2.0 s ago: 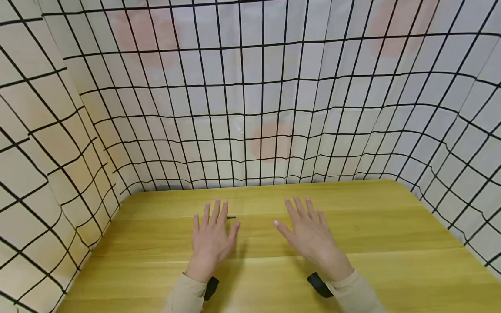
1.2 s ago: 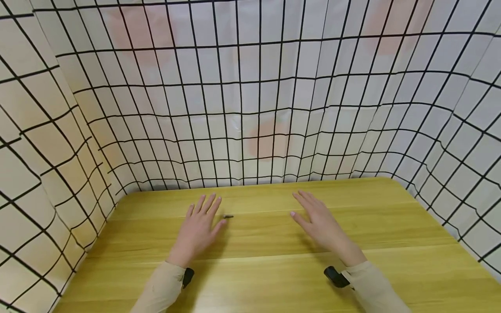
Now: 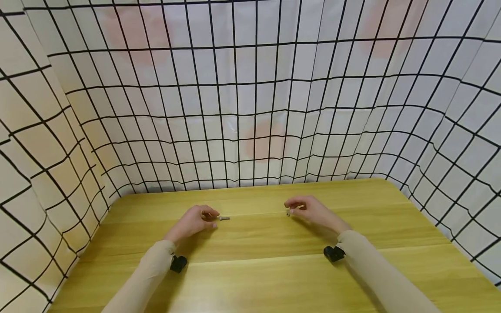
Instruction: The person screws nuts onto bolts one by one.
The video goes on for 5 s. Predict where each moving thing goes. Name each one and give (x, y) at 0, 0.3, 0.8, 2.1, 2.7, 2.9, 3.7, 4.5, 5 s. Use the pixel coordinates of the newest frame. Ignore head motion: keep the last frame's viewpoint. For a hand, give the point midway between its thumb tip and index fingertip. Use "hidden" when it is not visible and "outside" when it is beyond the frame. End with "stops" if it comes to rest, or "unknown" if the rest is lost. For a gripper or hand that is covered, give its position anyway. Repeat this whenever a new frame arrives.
small metal bolt: (223, 218) (223, 218) (224, 218) (224, 218) (223, 212) (222, 208) (221, 202) (224, 202) (226, 202)
small metal nut: (288, 213) (288, 213) (288, 213) (288, 214) (288, 213) (288, 214) (285, 214) (278, 207) (274, 204)
left hand: (229, 218) (230, 217) (232, 217) (232, 216) (230, 211) (230, 208) (229, 203) stops
right hand: (296, 206) (296, 210) (296, 211) (296, 212) (296, 213) (296, 213) (293, 213) (286, 207) (282, 204)

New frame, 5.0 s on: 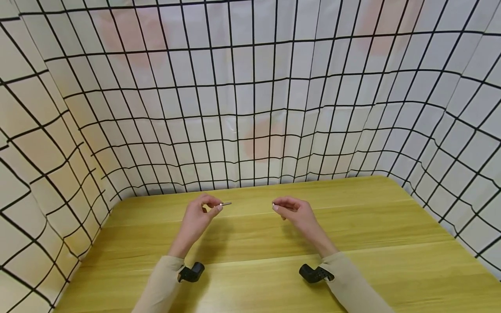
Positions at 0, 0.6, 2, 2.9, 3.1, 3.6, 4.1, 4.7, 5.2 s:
small metal bolt: (226, 203) (229, 204) (241, 203) (247, 204) stops
small metal nut: (274, 204) (267, 203) (256, 202) (253, 203) stops
left hand: (233, 204) (237, 203) (248, 203) (254, 204) stops
right hand: (283, 204) (277, 203) (265, 201) (263, 203) stops

